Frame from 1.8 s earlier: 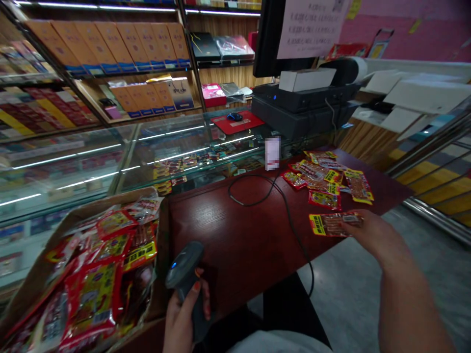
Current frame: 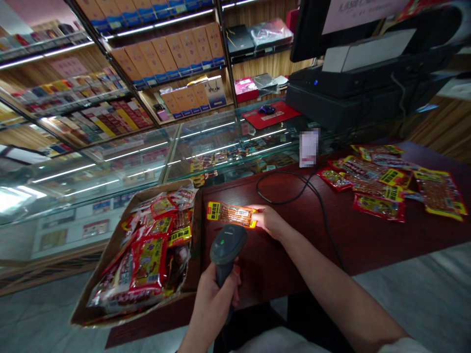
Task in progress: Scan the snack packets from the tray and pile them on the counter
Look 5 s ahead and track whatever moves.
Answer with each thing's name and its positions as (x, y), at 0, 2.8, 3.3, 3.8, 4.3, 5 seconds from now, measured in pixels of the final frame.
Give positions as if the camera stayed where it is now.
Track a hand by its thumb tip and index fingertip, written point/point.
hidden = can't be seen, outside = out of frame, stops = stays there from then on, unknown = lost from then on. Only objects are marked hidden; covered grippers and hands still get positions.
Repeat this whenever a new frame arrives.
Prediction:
handheld barcode scanner: (227, 252) hidden hidden (216, 257) (229, 271) (224, 265)
long yellow-ended snack packet: (441, 194) (441, 194) (443, 189) (453, 174) (253, 212) (258, 213)
right hand: (248, 220)/(240, 212) (328, 181)/(330, 172) (436, 181)/(448, 176) (439, 170)/(435, 163) (259, 218)/(259, 210) (257, 220)/(261, 215)

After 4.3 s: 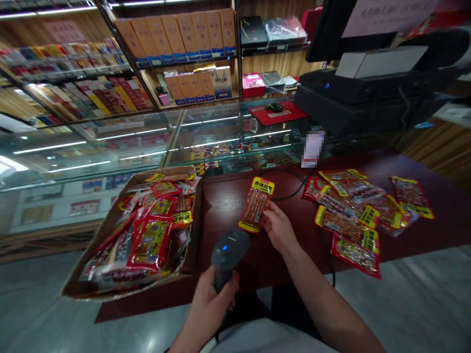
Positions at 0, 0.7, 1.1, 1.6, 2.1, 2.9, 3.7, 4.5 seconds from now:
handheld barcode scanner: (229, 257) (225, 251) (229, 253) (214, 253) (214, 253) (219, 251) (229, 251) (227, 253)
long yellow-ended snack packet: (257, 204) (260, 206) (262, 206) (213, 191) (146, 204) stops
red-bordered snack packet: (356, 255) (356, 255) (356, 255) (356, 255) (356, 255) (307, 221) (243, 206) (244, 205)
left hand: (242, 277)/(236, 279) (237, 262)/(234, 259) (238, 266)/(236, 262) (225, 264)/(225, 260) (228, 263)/(225, 259) (231, 263)/(228, 258) (242, 267)/(237, 261) (238, 270)/(236, 266)
right hand: (262, 210)/(262, 203) (260, 211)/(264, 208) (261, 209)/(265, 204) (214, 190)/(218, 185) (278, 221)/(270, 215) (312, 215)/(306, 211) (246, 201)/(242, 199) (247, 203)/(246, 201)

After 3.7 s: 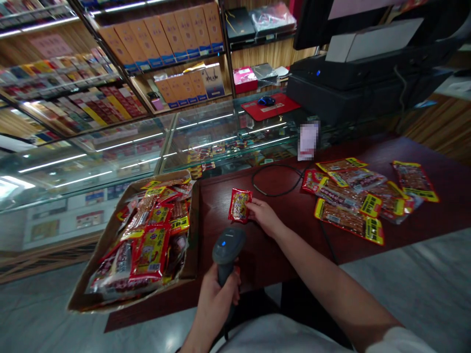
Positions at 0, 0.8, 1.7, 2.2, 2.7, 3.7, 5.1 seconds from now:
handheld barcode scanner: (227, 253) (227, 255) (219, 255) (217, 255) (215, 254) (236, 239) (236, 238)
red-bordered snack packet: (240, 205) (240, 205) (160, 203) (141, 216) stops
long yellow-ended snack packet: (349, 221) (349, 221) (349, 221) (349, 221) (348, 226) (250, 198) (254, 193)
left hand: (241, 268)/(236, 262) (236, 271)/(235, 267) (223, 271)/(226, 265) (226, 266)/(225, 260) (227, 263)/(226, 257) (224, 255)/(222, 246) unknown
right hand: (241, 200)/(239, 199) (242, 203)/(242, 201) (155, 196)/(159, 198) (310, 209)/(306, 200) (351, 226)/(362, 211) (254, 194)/(253, 191) (258, 189)/(256, 190)

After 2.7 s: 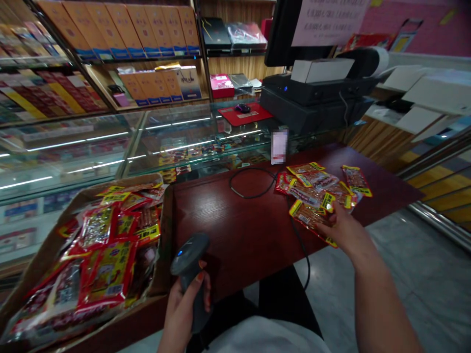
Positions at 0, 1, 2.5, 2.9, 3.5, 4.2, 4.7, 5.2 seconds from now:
handheld barcode scanner: (190, 264) (214, 245) (214, 243) (214, 243) (214, 243) (196, 251) (205, 251) (204, 255)
long yellow-ended snack packet: (313, 222) (228, 201) (232, 196) (233, 196) (232, 196) (238, 200) (231, 214) (232, 214)
left hand: (203, 271)/(202, 266) (200, 263)/(198, 254) unknown
right hand: (315, 222)/(323, 208) (231, 198)/(230, 195) (235, 193)/(233, 193) (235, 192)/(234, 190) (234, 195)/(235, 192) (243, 202)/(239, 193) (237, 212)/(229, 206) (238, 212)/(230, 205)

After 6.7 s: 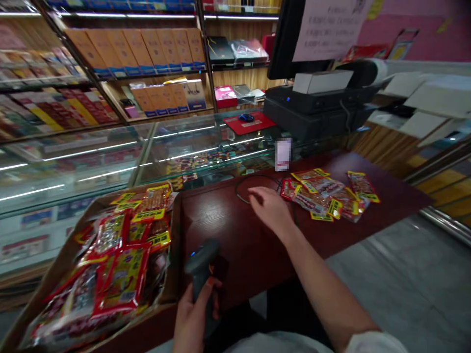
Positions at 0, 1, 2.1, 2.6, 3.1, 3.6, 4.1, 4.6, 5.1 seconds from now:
handheld barcode scanner: (202, 266) (206, 272) (201, 268) (197, 271) (194, 268) (198, 263) (199, 261) (212, 253) (217, 255)
clear snack packet with red print: (309, 204) (238, 211) (225, 203) (144, 198) (141, 190) stops
yellow-ended spicy strip packet: (324, 203) (324, 203) (324, 203) (324, 203) (324, 203) (309, 198) (293, 198) (235, 216) (240, 218)
left hand: (214, 278)/(214, 279) (216, 284)/(217, 285) (209, 277)/(214, 283) (200, 286)/(211, 288) (209, 278)/(209, 274) (211, 277)/(210, 275) (213, 270)/(212, 274) (223, 268)/(216, 277) (224, 272)/(220, 275)
right hand: (252, 197)/(248, 191) (232, 210)/(234, 210) (220, 203)/(226, 203) (131, 187)/(138, 186) (296, 200)/(291, 195) (310, 202)/(315, 191) (291, 205)/(298, 190) (241, 213)/(234, 205) (246, 211)/(236, 204)

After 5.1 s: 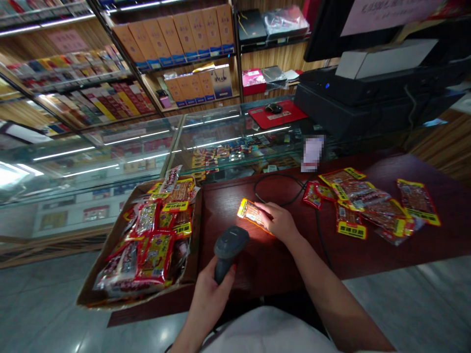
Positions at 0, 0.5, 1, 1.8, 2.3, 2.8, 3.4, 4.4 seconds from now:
handheld barcode scanner: (230, 250) (216, 255) (213, 255) (212, 248) (213, 248) (212, 249) (217, 251) (223, 258)
yellow-ended spicy strip packet: (255, 216) (249, 213) (146, 210) (146, 200) stops
small red snack packet: (312, 195) (312, 195) (312, 195) (312, 195) (302, 191) (257, 232) (252, 213) (250, 215)
left hand: (235, 268)/(231, 270) (223, 266)/(225, 263) (219, 268)/(222, 267) (221, 261)/(221, 257) (222, 261)/(222, 258) (221, 261)/(222, 265) (227, 265)/(224, 268) (227, 279)/(224, 280)
right hand: (261, 212)/(252, 203) (251, 206)/(247, 195) (126, 191)/(132, 187) (326, 198)/(318, 182) (303, 198)/(299, 193) (267, 235)/(263, 219) (249, 217)/(249, 210) (255, 214)/(251, 211)

